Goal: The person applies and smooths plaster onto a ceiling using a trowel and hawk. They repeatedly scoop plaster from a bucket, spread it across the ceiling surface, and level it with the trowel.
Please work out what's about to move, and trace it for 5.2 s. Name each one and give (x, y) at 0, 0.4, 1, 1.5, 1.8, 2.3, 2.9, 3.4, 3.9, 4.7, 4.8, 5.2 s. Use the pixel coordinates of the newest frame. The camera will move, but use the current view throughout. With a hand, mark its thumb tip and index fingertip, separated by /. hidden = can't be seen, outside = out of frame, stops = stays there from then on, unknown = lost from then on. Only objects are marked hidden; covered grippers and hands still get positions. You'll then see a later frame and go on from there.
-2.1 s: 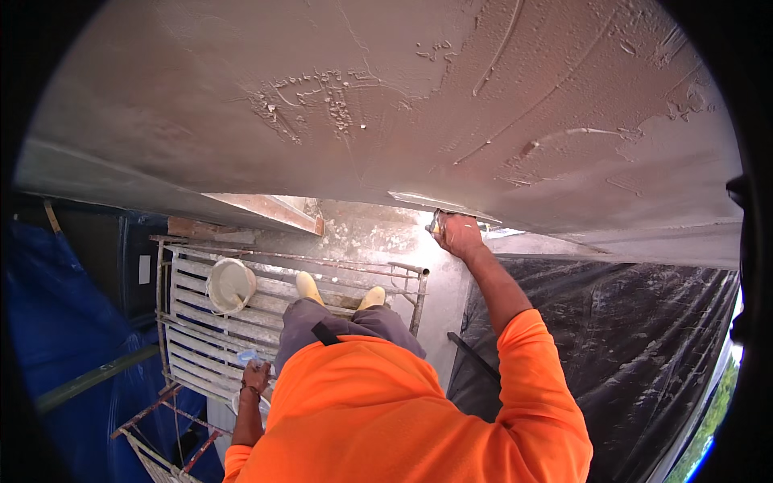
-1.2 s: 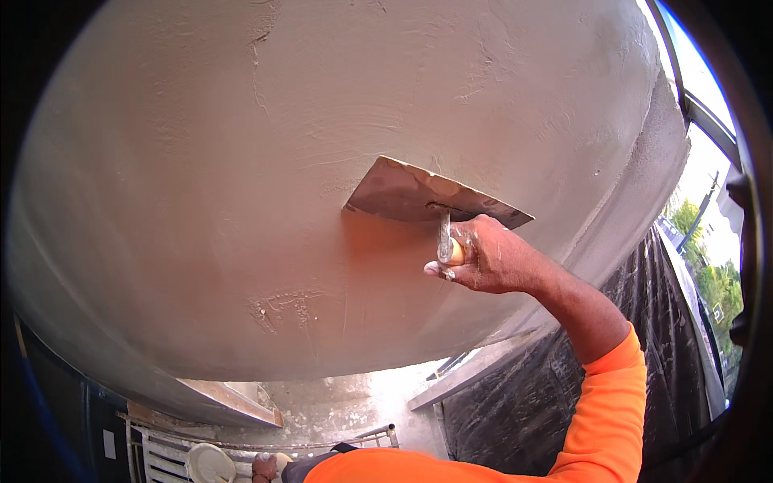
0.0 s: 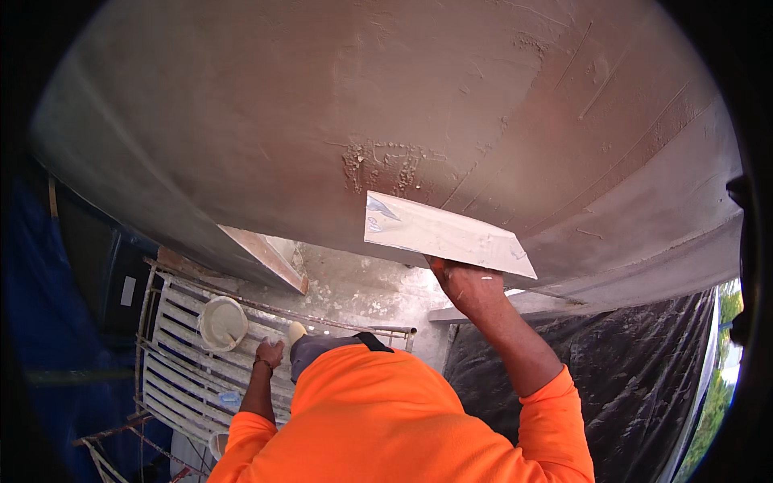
steel finishing trowel with yellow handle: (447, 237) (437, 146) (419, 269) (389, 266) (392, 249) (415, 178) (553, 148) (419, 258) (412, 270) (394, 278) (379, 274) (379, 260)
left hand: (282, 341)/(273, 337) (279, 343)/(275, 346) (277, 353)/(272, 356) (262, 387)/(257, 392) (259, 391)/(254, 396) (267, 340)/(263, 342) (268, 337)/(259, 334) (278, 351)/(273, 354) (261, 387)/(257, 392) (266, 391)/(258, 396) (263, 397)/(256, 403) (265, 417)/(262, 421)
right hand: (434, 257)/(441, 238) (414, 199)/(445, 189) (408, 298)/(419, 281) (379, 283)/(388, 273) (381, 272)/(390, 259) (398, 228)/(416, 212) (471, 198)/(497, 188) (414, 280)/(419, 271) (398, 287)/(403, 279) (388, 296)/(395, 287) (374, 292)/(380, 282) (362, 275)/(372, 273)

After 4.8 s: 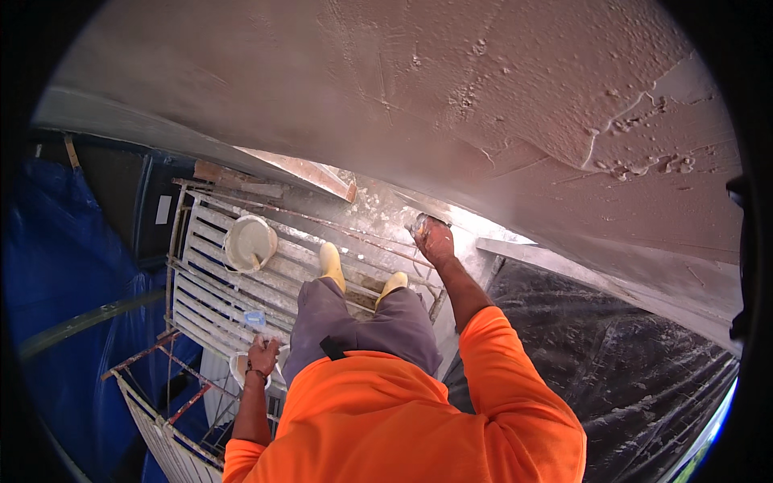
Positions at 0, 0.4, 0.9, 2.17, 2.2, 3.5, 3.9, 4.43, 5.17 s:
steel finishing trowel with yellow handle: (424, 214) (425, 199) (531, 236) (522, 161) (529, 153) hidden hidden (730, 329) (698, 300)
small grey metal tool: hidden hidden hidden hidden hidden (296, 216) (358, 91) (374, 79) (408, 111)
left hand: (277, 339)/(270, 344) (278, 358)/(274, 361) (283, 332)/(279, 335) (293, 290)/(290, 292) (295, 284)/(292, 286) (365, 230)/(359, 202) (462, 118)/(488, 87) (485, 110)/(504, 81) (527, 145)/(547, 118)
right hand: (414, 234)/(424, 223) (401, 215)/(415, 212) (508, 249)/(521, 250) (487, 225)/(511, 202) (495, 222)/(522, 198) unknown

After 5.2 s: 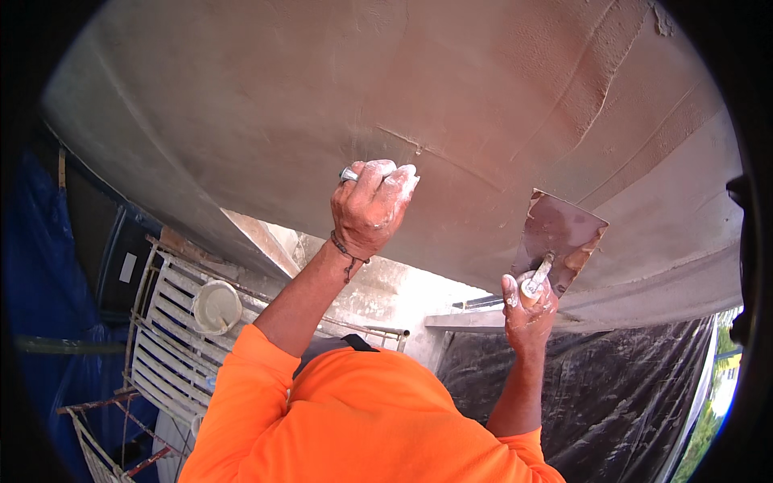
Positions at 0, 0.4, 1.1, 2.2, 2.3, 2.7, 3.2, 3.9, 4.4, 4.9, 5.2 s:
steel finishing trowel with yellow handle: (556, 244) (544, 253) (527, 261) (513, 264) (512, 264) (510, 264) (421, 225) (613, 71) (453, 239) (418, 260) (432, 238)
small grey metal tool: (348, 175) (346, 156) (375, 256) (355, 191) (356, 187) (358, 199) hidden hidden hidden hidden hidden
left hand: (402, 186)/(404, 170) (395, 167)/(400, 153) (383, 261)/(381, 251) (400, 199)/(399, 160) (402, 195)/(400, 161) (410, 208)/(393, 201) (286, 328)/(272, 325) (270, 376)/(260, 379) (260, 360)/(255, 351) (268, 386)/(265, 384) (260, 394)/(259, 393)
right hand: (505, 277)/(516, 288) (493, 283)/(505, 295) (489, 293)/(502, 302) (482, 298)/(493, 304) (482, 299)/(493, 305) (480, 300)/(494, 304) (410, 258)/(421, 242) (561, 101)/(582, 118) (436, 269)/(448, 254) (408, 281)/(415, 270) (419, 265)/(428, 252)

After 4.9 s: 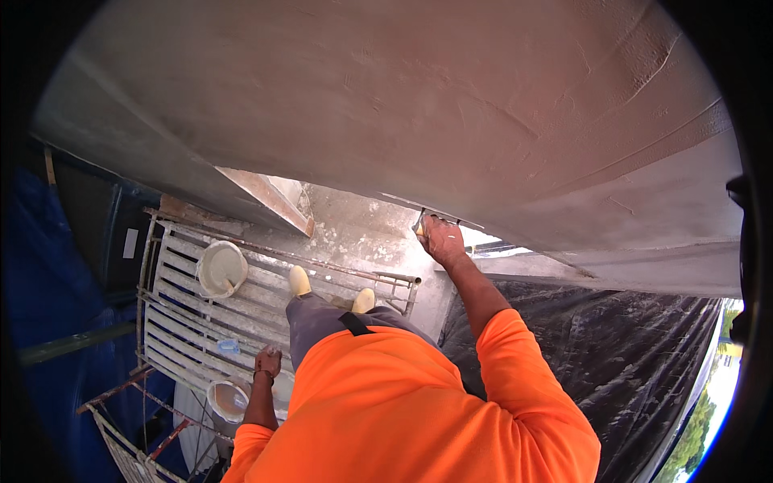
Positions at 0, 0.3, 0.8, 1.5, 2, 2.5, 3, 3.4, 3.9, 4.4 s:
steel finishing trowel with yellow handle: (430, 213) (445, 189) (580, 66) hidden hidden (408, 181) (424, 109) hidden hidden hidden
left hand: (278, 352)/(276, 350) (270, 360)/(269, 360) (272, 279)/(269, 276) (270, 290)/(260, 282) (260, 296)/(256, 294) (253, 305)/(250, 302) (258, 330)/(254, 330) (265, 300)/(262, 299) (274, 279)/(268, 276) (284, 276)/(270, 266)
right hand: (420, 235)/(427, 223) (432, 219)/(441, 204) (554, 135)/(577, 117) unknown

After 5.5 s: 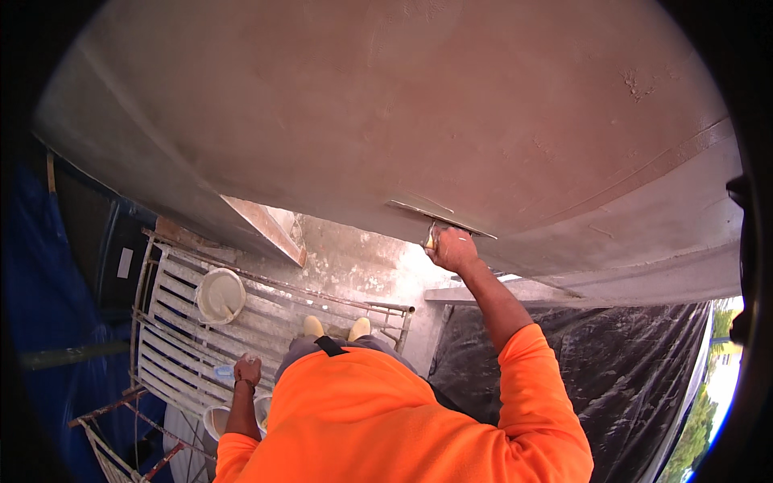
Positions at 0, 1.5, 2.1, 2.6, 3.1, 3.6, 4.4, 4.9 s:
left hand: (259, 359)/(254, 357) (305, 305)/(291, 301) (291, 298)/(277, 295) (284, 296)/(270, 293) (284, 289)/(272, 285) (279, 298)/(274, 294) (278, 298)/(266, 293) (280, 297)/(267, 287)

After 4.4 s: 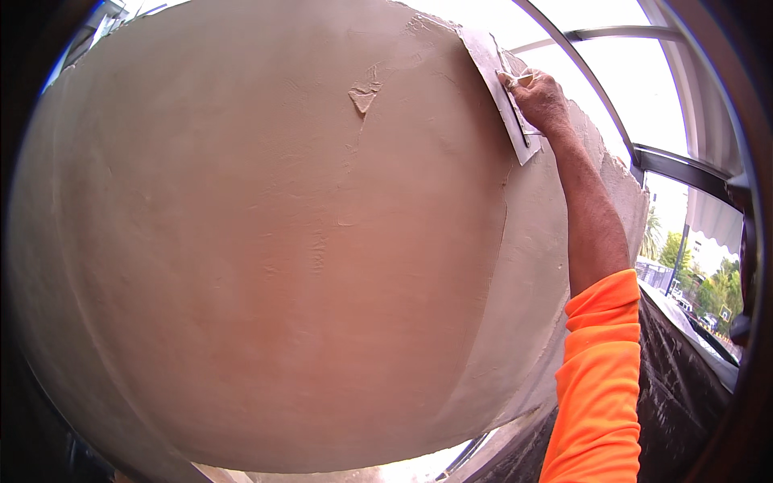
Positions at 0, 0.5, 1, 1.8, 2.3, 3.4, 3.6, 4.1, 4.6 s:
steel finishing trowel with yellow handle: (502, 94) (347, 185) (365, 357) (462, 359) (496, 189) (463, 289) (470, 234) (523, 99) (550, 104)
right hand: (501, 77)/(516, 84) (371, 191)/(396, 180) (383, 368)/(391, 369) (470, 371)/(481, 373) (500, 183)/(507, 193) (474, 299)/(484, 309) (484, 247)/(495, 258) (534, 98)/(544, 101) (554, 94)/(563, 98)

